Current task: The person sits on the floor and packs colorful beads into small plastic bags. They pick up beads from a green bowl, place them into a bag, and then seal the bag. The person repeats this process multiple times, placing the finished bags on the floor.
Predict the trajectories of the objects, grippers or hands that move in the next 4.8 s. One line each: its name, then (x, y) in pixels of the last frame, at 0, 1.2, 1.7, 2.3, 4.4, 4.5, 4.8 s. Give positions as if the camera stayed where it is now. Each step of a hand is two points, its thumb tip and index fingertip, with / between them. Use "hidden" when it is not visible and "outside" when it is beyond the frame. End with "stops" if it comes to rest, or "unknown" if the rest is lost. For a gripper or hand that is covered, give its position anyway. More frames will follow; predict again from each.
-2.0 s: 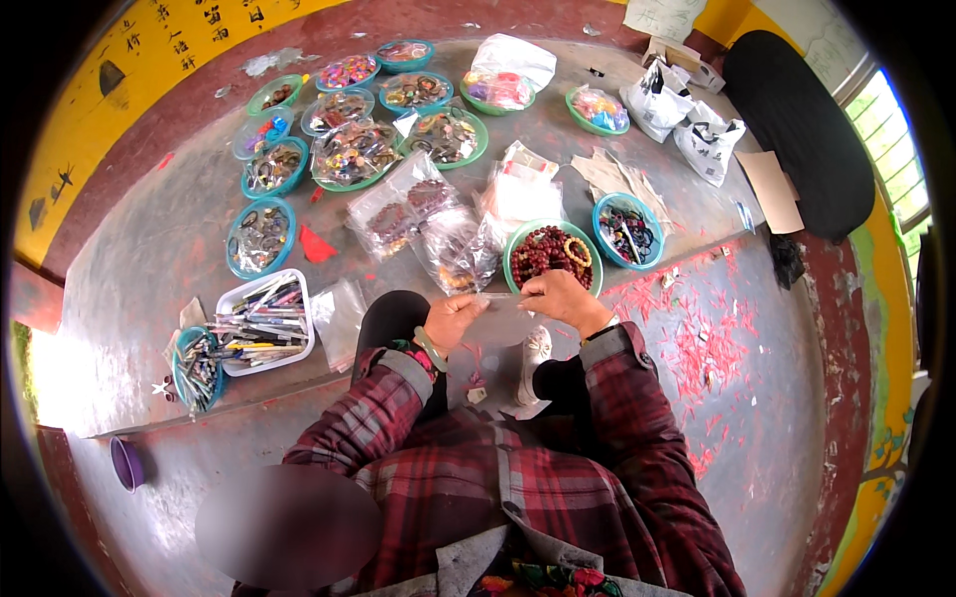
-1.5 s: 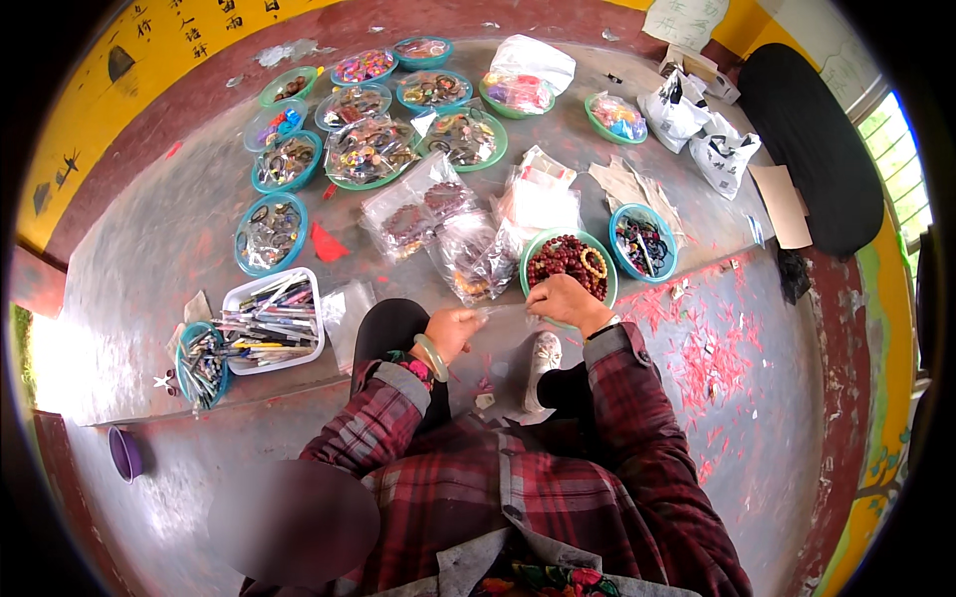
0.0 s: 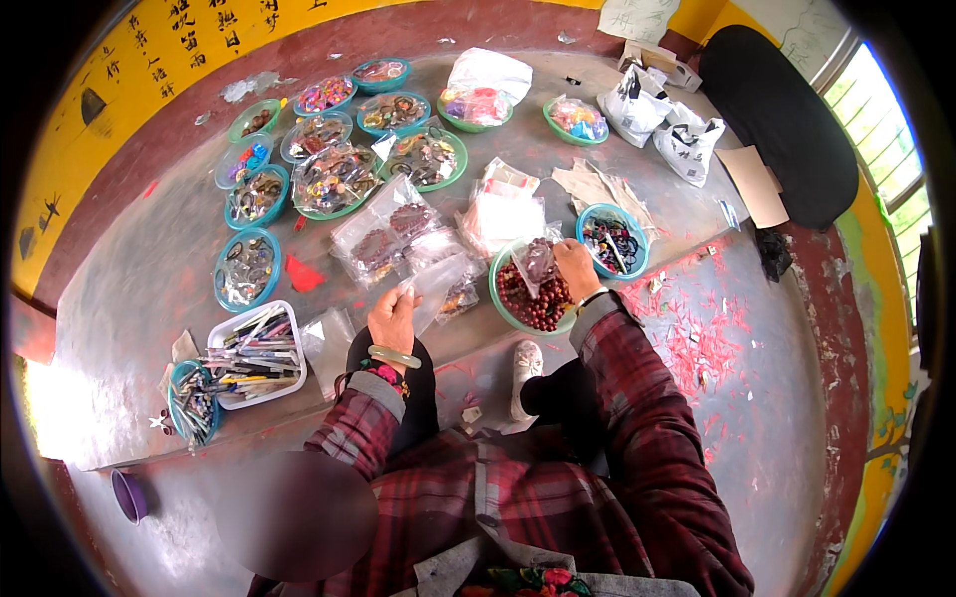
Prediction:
empty clear plastic bag: (439, 284) (452, 290) (455, 291) (468, 307) (473, 323) (474, 328) (487, 323)
clear plastic bracelet bag: (535, 263) (563, 251) (557, 250) (480, 314) (476, 322) (477, 328) (489, 324)
left hand: (408, 291)/(413, 292) (423, 293)/(426, 296) (427, 292)/(430, 295) (444, 293)/(453, 301) (462, 314)/(471, 306) (467, 319)/(475, 309) (475, 319)/(476, 306)
right hand: (556, 249)/(555, 255) (576, 233)/(576, 238) (582, 228)/(584, 230) (487, 302)/(490, 319) (488, 317)/(481, 289) (489, 320)/(482, 300) (506, 307)/(506, 301)

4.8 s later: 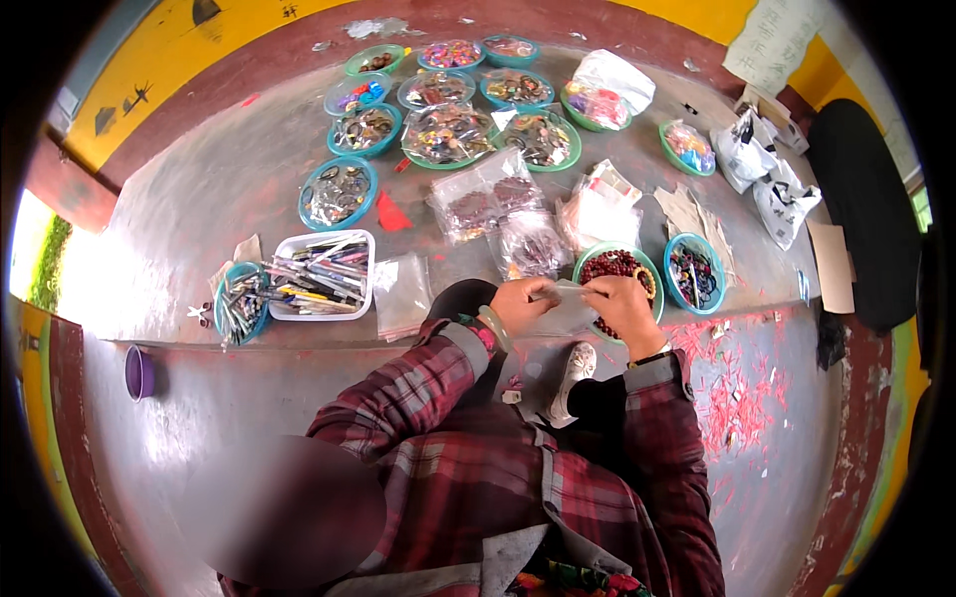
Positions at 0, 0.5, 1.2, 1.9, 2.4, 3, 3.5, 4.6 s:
empty clear plastic bag: (566, 307) (512, 247) (405, 290) (405, 291) (416, 289) (417, 272) stops
clear plastic bracelet bag: (568, 309) (519, 249) (409, 292) (409, 293) (419, 291) (418, 278) stops
left hand: (554, 301)/(558, 289) (475, 239)/(480, 238) (392, 300)/(394, 303) (389, 314)/(371, 308) (397, 313)/(390, 297) (449, 302)/(454, 287) (450, 306)/(449, 285) (439, 305)/(424, 275)
right hand: (589, 297)/(590, 292) (616, 266)/(619, 256) (581, 299)/(583, 296) (574, 309)/(576, 308) (572, 314)/(575, 314) (569, 316)/(571, 317) (569, 318)/(572, 321) (564, 332)/(568, 330)

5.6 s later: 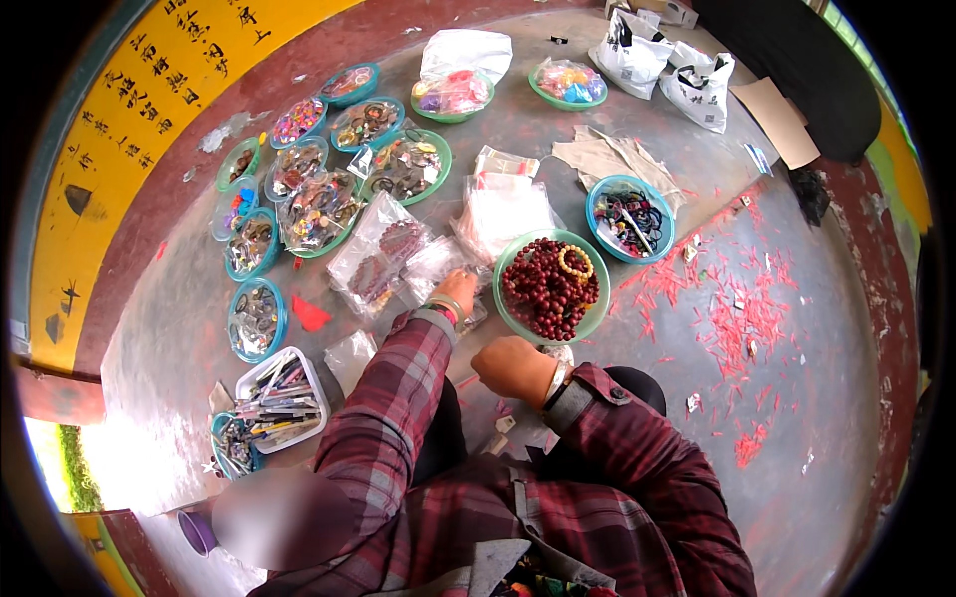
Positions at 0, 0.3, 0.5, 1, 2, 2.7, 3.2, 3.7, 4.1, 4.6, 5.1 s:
clear plastic bracelet bag: (441, 269) (462, 271) (474, 276) (548, 286) (559, 254) (529, 304) (489, 343) (488, 338) (495, 377) (492, 380) (501, 375)
clear plastic bracelet bag: hidden hidden hidden (442, 279) (442, 279) (442, 279) (442, 279) (442, 279) (442, 279) (447, 278) (469, 252)
left hand: (465, 296)/(469, 282) (457, 256)/(452, 247) (459, 270)/(458, 262) (442, 323)/(449, 320) (484, 332)/(485, 331) (480, 318)/(479, 308) (460, 316)/(466, 315) (457, 333)/(465, 338) (478, 383)/(474, 381) (479, 382)/(477, 378) (482, 377)/(479, 373)
right hand: (487, 372)/(493, 373) (490, 339)/(489, 333) (499, 289)/(498, 260) (556, 270)/(563, 264) (586, 221)/(588, 227) (535, 274)/(528, 271) (500, 330)/(495, 321) (519, 316)/(521, 315) (484, 286)/(482, 276) (476, 276)/(472, 271) (482, 258)/(486, 241)

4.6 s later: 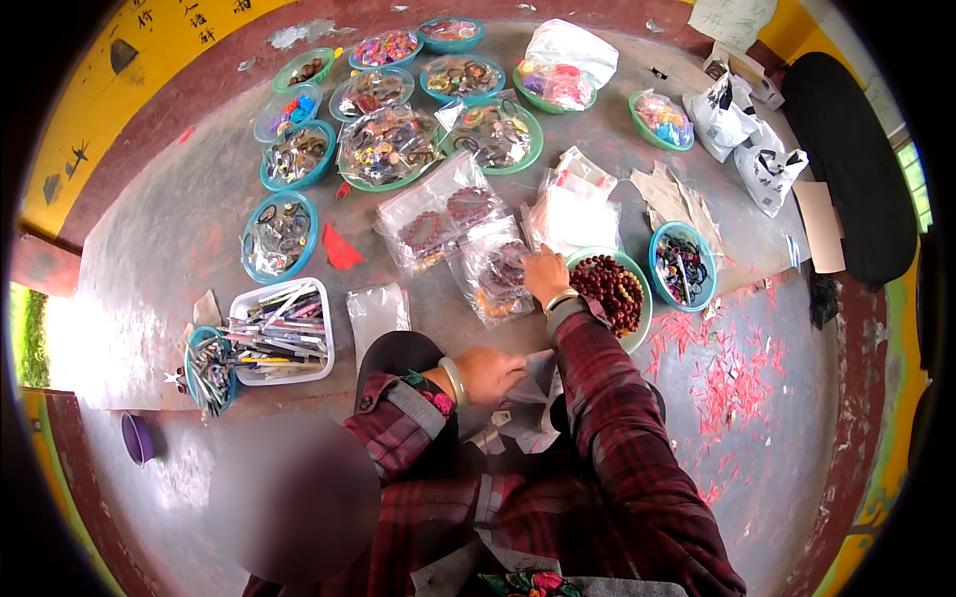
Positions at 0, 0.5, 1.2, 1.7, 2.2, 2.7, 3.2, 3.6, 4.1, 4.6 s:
clear plastic bracelet bag: (533, 379) (543, 377) (558, 376) (558, 378) (557, 379) (548, 365) (539, 339) (550, 361) (538, 340) (488, 287)
clear plastic bracelet bag: (502, 261) (539, 245) (618, 337) (618, 326) (633, 332) (631, 310) (563, 368) (555, 368) (544, 347) (493, 294)
left hand: (523, 378)/(519, 372) (526, 373)/(521, 368) (544, 374)/(541, 367) (544, 374)/(541, 366) (543, 374)/(540, 366) (539, 344)/(533, 339) (516, 296)/(523, 311) (546, 327)/(552, 327) (523, 306)/(527, 312) (438, 267)/(447, 265)
right hand: (528, 269)/(524, 262) (544, 254)/(553, 239) (621, 303)/(621, 306) (634, 296)/(635, 299) (651, 294)/(652, 296) (660, 289)/(662, 294) (576, 347)/(586, 342) (555, 328)/(563, 324) (573, 328)/(576, 322) (574, 291)/(574, 298)

